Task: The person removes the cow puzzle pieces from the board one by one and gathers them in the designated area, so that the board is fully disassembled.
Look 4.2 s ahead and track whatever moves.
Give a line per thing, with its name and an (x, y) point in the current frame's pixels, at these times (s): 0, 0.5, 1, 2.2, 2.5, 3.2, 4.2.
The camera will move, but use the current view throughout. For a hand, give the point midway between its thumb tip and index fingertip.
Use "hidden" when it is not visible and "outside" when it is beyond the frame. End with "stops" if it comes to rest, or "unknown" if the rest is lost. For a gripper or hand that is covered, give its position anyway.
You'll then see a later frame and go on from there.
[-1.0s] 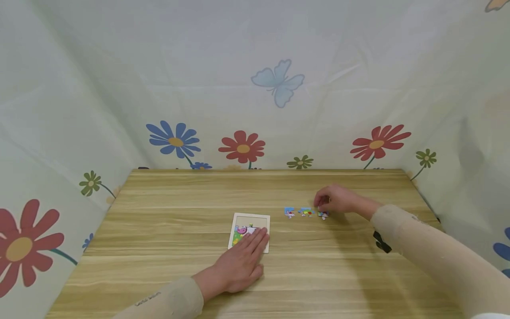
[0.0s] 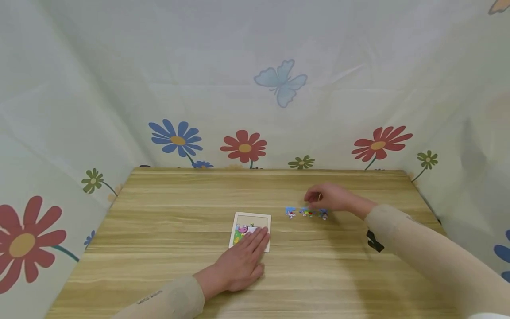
right hand: (301, 204) (268, 206) (247, 213) (239, 223) stops

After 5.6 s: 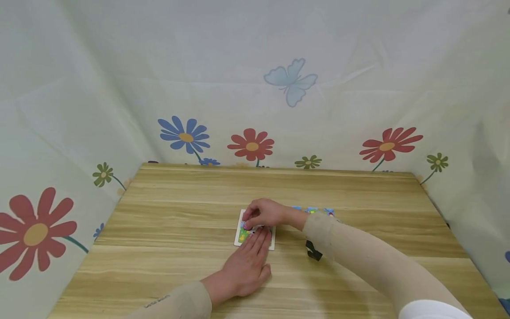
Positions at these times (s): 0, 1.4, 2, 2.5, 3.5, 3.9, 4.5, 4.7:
pink and green puzzle piece: (247, 225) (248, 223) (256, 213) (271, 209) (297, 218) (299, 223) stops
right hand: (241, 221) (239, 217) (249, 206) (265, 204) (288, 211) (291, 217) stops

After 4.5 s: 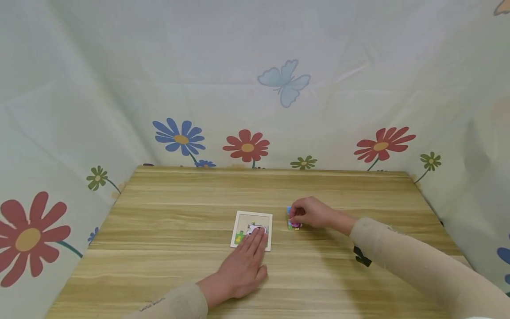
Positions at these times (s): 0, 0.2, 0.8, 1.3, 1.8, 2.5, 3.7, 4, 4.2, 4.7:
right hand: (286, 218) (285, 218) (287, 224) (286, 223) (285, 216) (266, 207) (247, 222) stops

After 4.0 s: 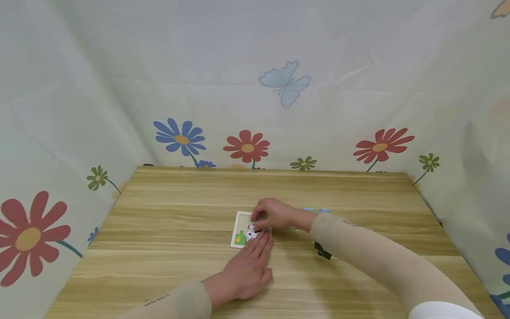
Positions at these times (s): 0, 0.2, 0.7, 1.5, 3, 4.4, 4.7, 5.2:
white cow-face center puzzle piece: (252, 229) (252, 229) (252, 229) (252, 229) (253, 228) (263, 222) (275, 219) (296, 220)
right hand: (249, 223) (249, 224) (249, 223) (246, 224) (244, 223) (256, 210) (267, 209) (288, 210)

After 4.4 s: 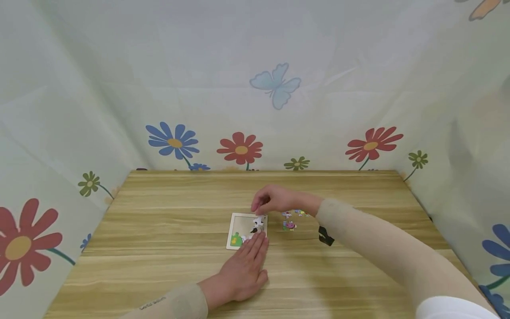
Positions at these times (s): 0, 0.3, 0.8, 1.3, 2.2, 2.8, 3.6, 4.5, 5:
white cow-face center puzzle piece: (258, 222) (270, 219) (291, 220) (304, 226) stops
right hand: (251, 211) (262, 209) (283, 210) (294, 216) (293, 218) (297, 219) (287, 214) (252, 217) (251, 220)

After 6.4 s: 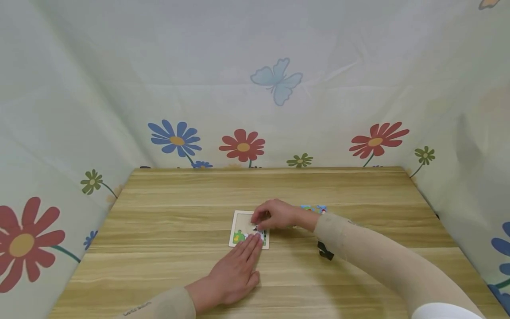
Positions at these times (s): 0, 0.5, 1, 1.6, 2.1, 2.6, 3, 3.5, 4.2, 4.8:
black-spotted cow edge puzzle piece: (259, 228) (259, 227) (259, 228) (259, 229) (259, 228) (259, 223) (266, 219) (279, 214) (306, 217) (320, 222)
right hand: (251, 223) (250, 223) (251, 223) (252, 224) (253, 223) (254, 216) (259, 212) (274, 208) (298, 210) (311, 215)

